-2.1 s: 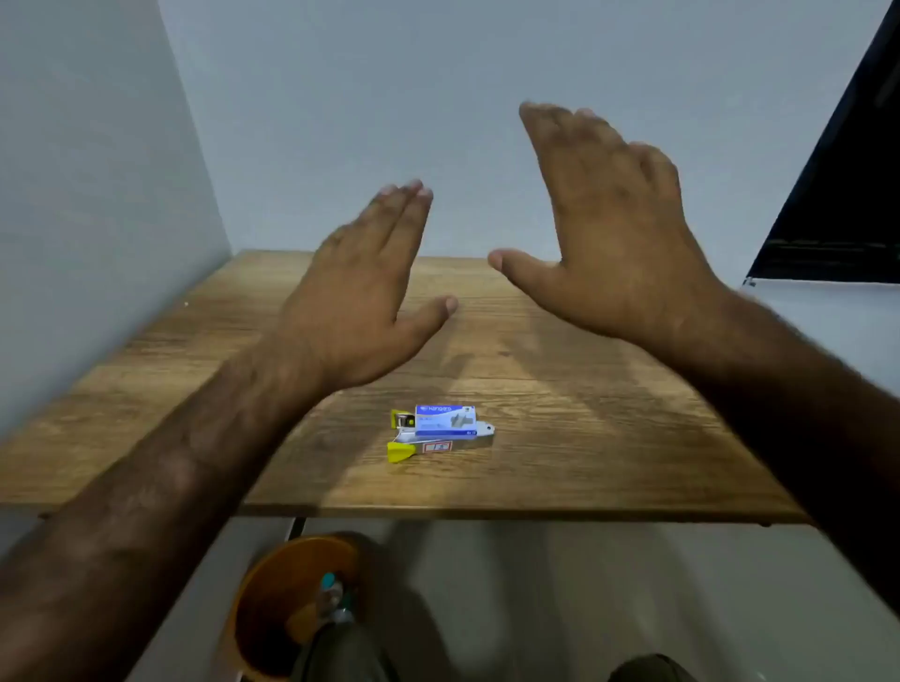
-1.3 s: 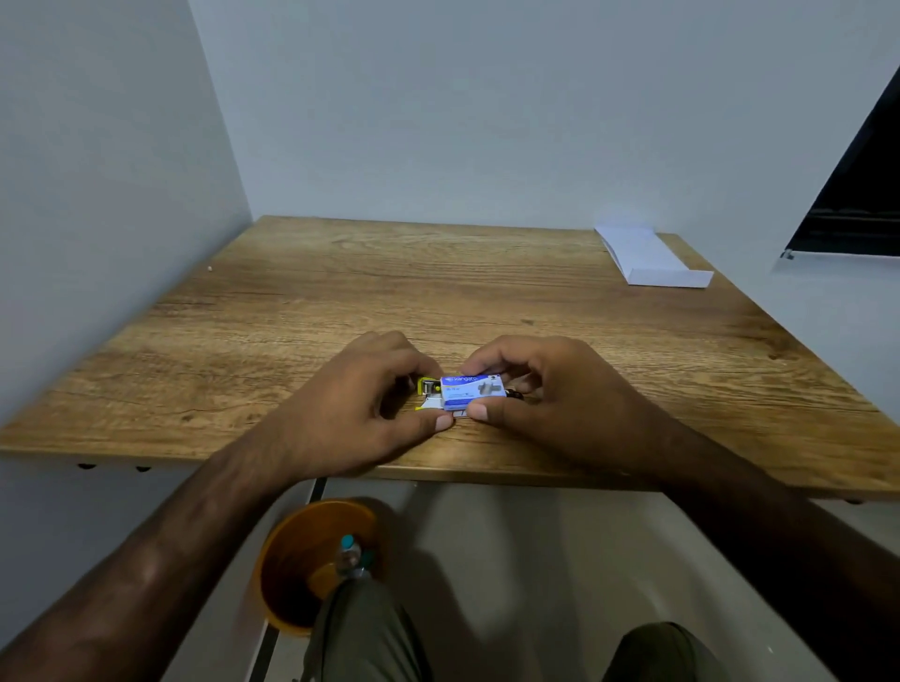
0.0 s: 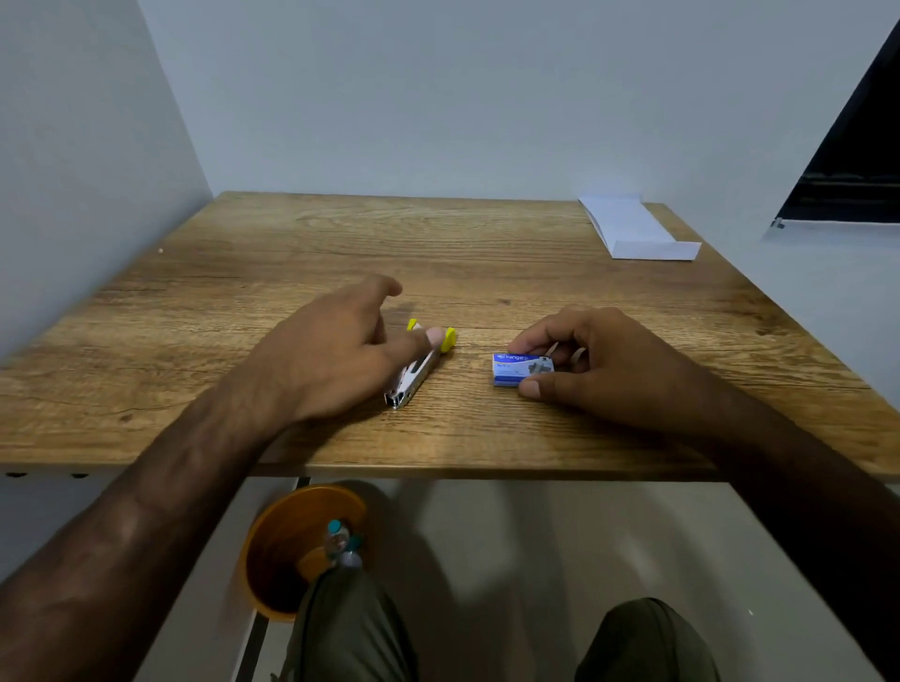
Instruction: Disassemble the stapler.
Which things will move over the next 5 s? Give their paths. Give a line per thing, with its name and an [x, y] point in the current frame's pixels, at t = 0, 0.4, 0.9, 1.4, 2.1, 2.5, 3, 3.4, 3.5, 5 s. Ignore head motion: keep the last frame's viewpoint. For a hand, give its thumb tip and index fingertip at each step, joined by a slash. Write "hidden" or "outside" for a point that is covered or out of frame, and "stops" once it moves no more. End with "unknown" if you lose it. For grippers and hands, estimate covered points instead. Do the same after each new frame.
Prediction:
metal stapler with yellow tips: [419, 367] [421, 343] [438, 296] [435, 292] [431, 314] [439, 329] [442, 312] [475, 305] [489, 306] [493, 317]
left hand: [439, 331]/[406, 287] [421, 351]/[417, 332] [453, 333]/[441, 290] [445, 308]/[453, 291] [417, 285]/[417, 271] [414, 305]/[404, 278] [410, 308]/[406, 297] [441, 310]/[454, 304] [464, 302]/[470, 305] [510, 292]/[500, 325]
right hand: [520, 386]/[510, 351] [522, 385]/[509, 350] [450, 292]/[441, 285] [451, 295]/[442, 274] [474, 294]/[469, 274] [498, 329]/[494, 302] [512, 310]/[506, 284] [515, 308]/[504, 284] [511, 312]/[503, 287] [507, 324]/[500, 290]

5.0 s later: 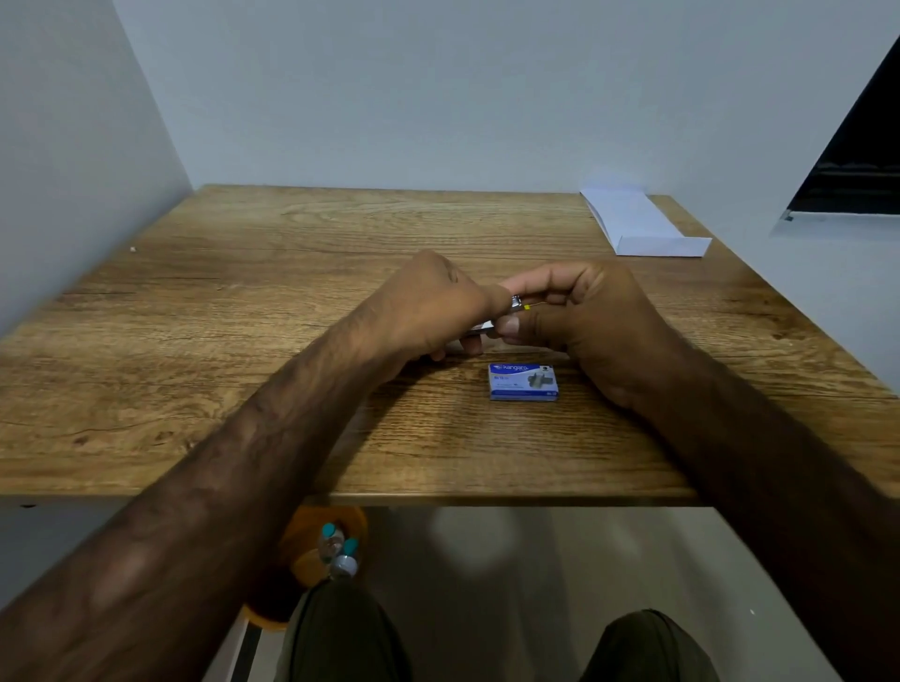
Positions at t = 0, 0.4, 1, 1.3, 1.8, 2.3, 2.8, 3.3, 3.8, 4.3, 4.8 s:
metal stapler with yellow tips: [488, 323] [473, 324] [453, 336] [451, 326] [490, 222] [507, 269] [492, 263] [457, 279] [451, 329] [450, 329] [359, 354]
short silver staple piece: hidden hidden hidden hidden hidden hidden [490, 322] [517, 323] [543, 324] [557, 330] hidden
left hand: [506, 296]/[496, 331] [479, 293]/[487, 296] [445, 319]/[466, 310] [451, 312]/[464, 344] [465, 223]/[455, 249] [473, 288]/[486, 243] [460, 285]/[483, 207] [435, 297]/[437, 289] [435, 337]/[442, 334] [446, 352]/[444, 304] [544, 399]/[519, 357]
right hand: [504, 331]/[496, 293] [505, 331]/[497, 296] [503, 330]/[498, 299] [506, 317]/[503, 285] [477, 312]/[448, 273] [474, 304]/[453, 253] [473, 308]/[440, 270] [514, 342]/[471, 299] [523, 317]/[487, 291] [540, 299]/[502, 297] [547, 333]/[559, 350]

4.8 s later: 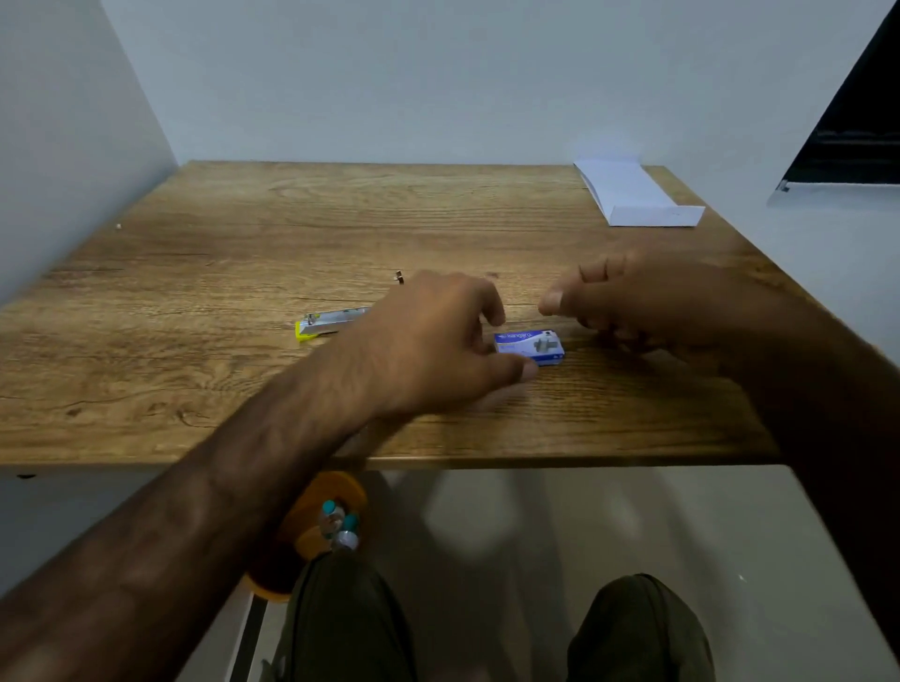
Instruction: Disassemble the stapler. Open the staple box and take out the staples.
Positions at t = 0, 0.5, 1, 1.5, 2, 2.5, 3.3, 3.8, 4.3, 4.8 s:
blue staple box sleeve: [530, 346] [531, 341] [558, 335] [565, 319] [558, 347] stops
left hand: [534, 364]/[510, 325] [520, 356]/[511, 331] [508, 356]/[507, 322] [507, 354]/[506, 322] [506, 355]/[499, 317] [507, 363]/[477, 265] [491, 368]/[480, 299] [486, 368]/[471, 333] [483, 371]/[475, 303] [486, 368]/[485, 331]
right hand: [538, 301]/[550, 318] [542, 323]/[592, 352] [570, 322]/[631, 338] [576, 298]/[609, 325] [563, 267]/[570, 281] [518, 292]/[459, 281] [501, 337]/[478, 337] [491, 322]/[481, 315] [468, 340]/[472, 335] [499, 338]/[503, 343]

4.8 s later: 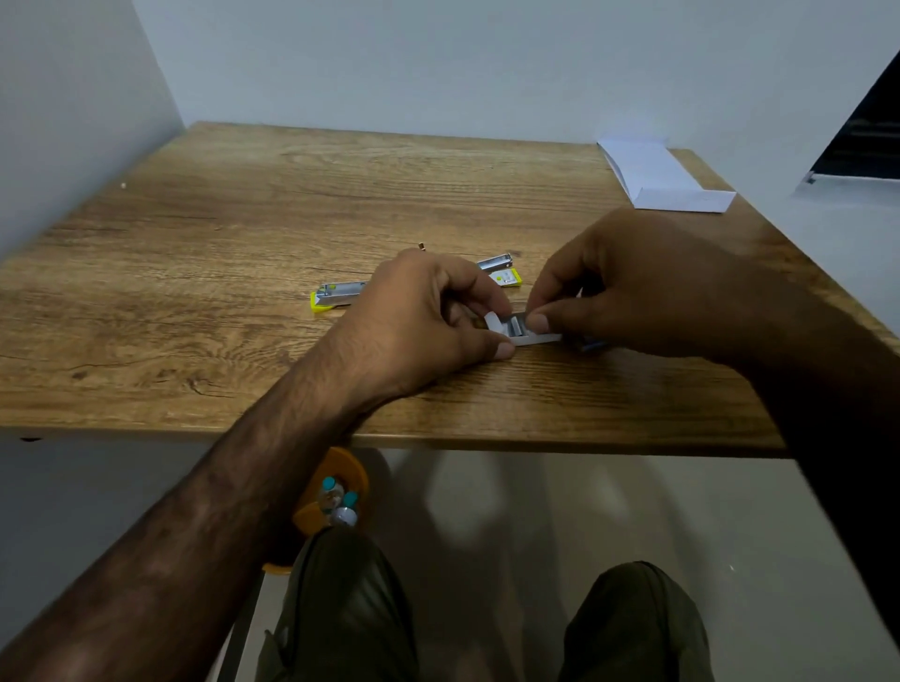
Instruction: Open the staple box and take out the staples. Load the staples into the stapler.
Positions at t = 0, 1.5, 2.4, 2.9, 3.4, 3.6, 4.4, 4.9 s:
metal stapler with yellow tips: [354, 291] [354, 291] [354, 291] [354, 291] [354, 291] [354, 291] [453, 278] [427, 269]
silver staple strip: hidden hidden hidden hidden [549, 283] [559, 263] [468, 241] [454, 261]
left hand: [510, 349]/[510, 311] [509, 347]/[509, 321] [512, 343]/[512, 311] [509, 344]/[508, 314] [514, 350]/[511, 295] [521, 348]/[507, 275] [457, 286]/[445, 266] [453, 267]/[449, 251]
right hand: [526, 319]/[530, 324] [502, 313]/[525, 327] [520, 298]/[516, 289] [532, 313]/[513, 289] [555, 284]/[524, 271] [557, 273]/[538, 251] [468, 248]/[445, 236] [466, 261]/[443, 256]

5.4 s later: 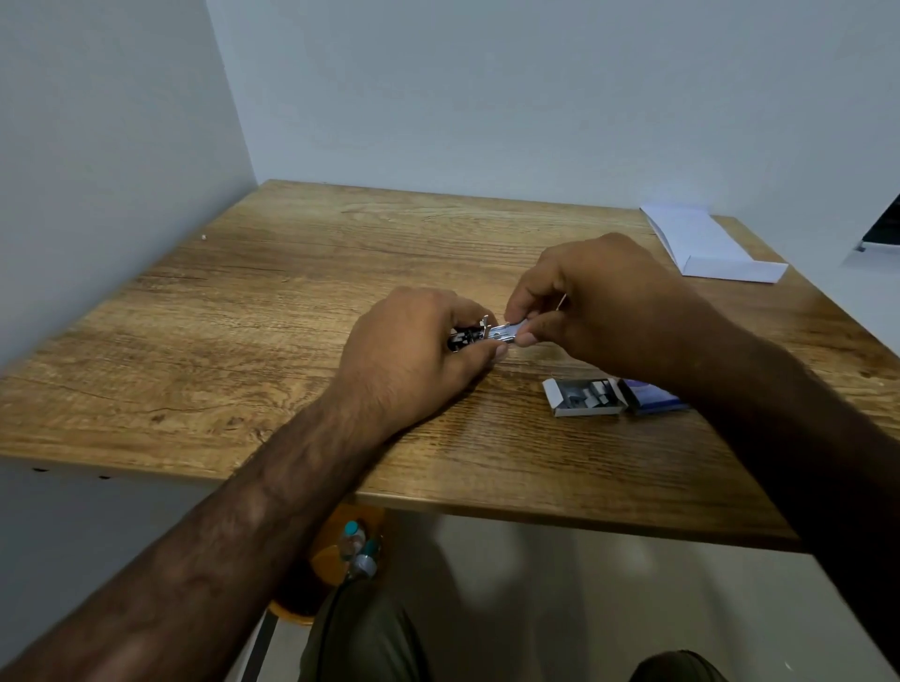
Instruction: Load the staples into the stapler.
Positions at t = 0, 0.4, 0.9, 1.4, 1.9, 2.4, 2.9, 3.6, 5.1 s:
metal stapler with yellow tips: [481, 335] [478, 333] [492, 330] [499, 329] [501, 327] [493, 328] [508, 328] [507, 333] [514, 308]
silver staple strip: [506, 332] [501, 327] [506, 325] [523, 321] hidden hidden hidden hidden hidden
left hand: [507, 334]/[504, 321] [501, 331]/[501, 318] [503, 333]/[499, 323] [503, 334]/[498, 327] [508, 333]/[504, 340] [502, 332]/[500, 327] [508, 332]/[506, 323] [506, 334]/[504, 326] [504, 299]/[503, 296]
right hand: [514, 337]/[506, 326] [519, 333]/[511, 328] [544, 335]/[510, 321] [586, 331]/[549, 312] [483, 297]/[482, 282] [514, 309]/[517, 311] [532, 313]/[530, 326] [549, 317]/[531, 326] [535, 292]/[525, 245]

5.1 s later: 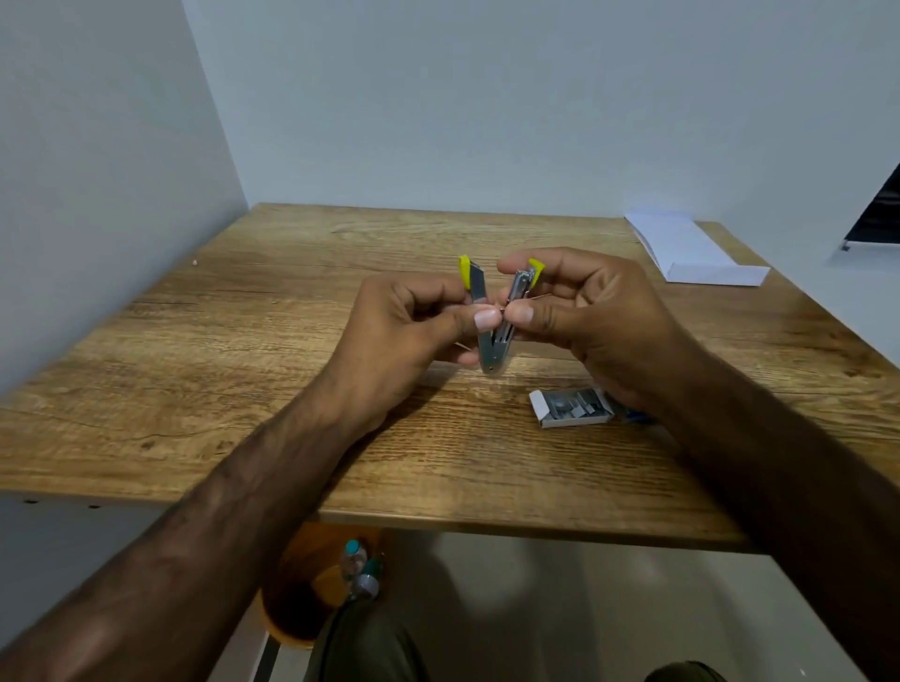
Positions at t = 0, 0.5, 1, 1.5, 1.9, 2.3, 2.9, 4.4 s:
metal stapler with yellow tips: [496, 323] [504, 334] [501, 345] [501, 351] [497, 339] [476, 302] [491, 315] [489, 347]
left hand: [486, 314]/[487, 311] [501, 338]/[505, 337] [498, 346]/[491, 352] [500, 352]/[495, 355] [495, 341]/[491, 337] [477, 301]/[477, 297] [489, 311]/[490, 313] [502, 331]/[472, 354]
right hand: [515, 307]/[505, 261] [516, 313]/[497, 272] [512, 327]/[489, 290] [504, 331]/[481, 301] [512, 319]/[498, 291] [552, 280]/[531, 249] [531, 321]/[517, 266] [556, 398]/[557, 394]

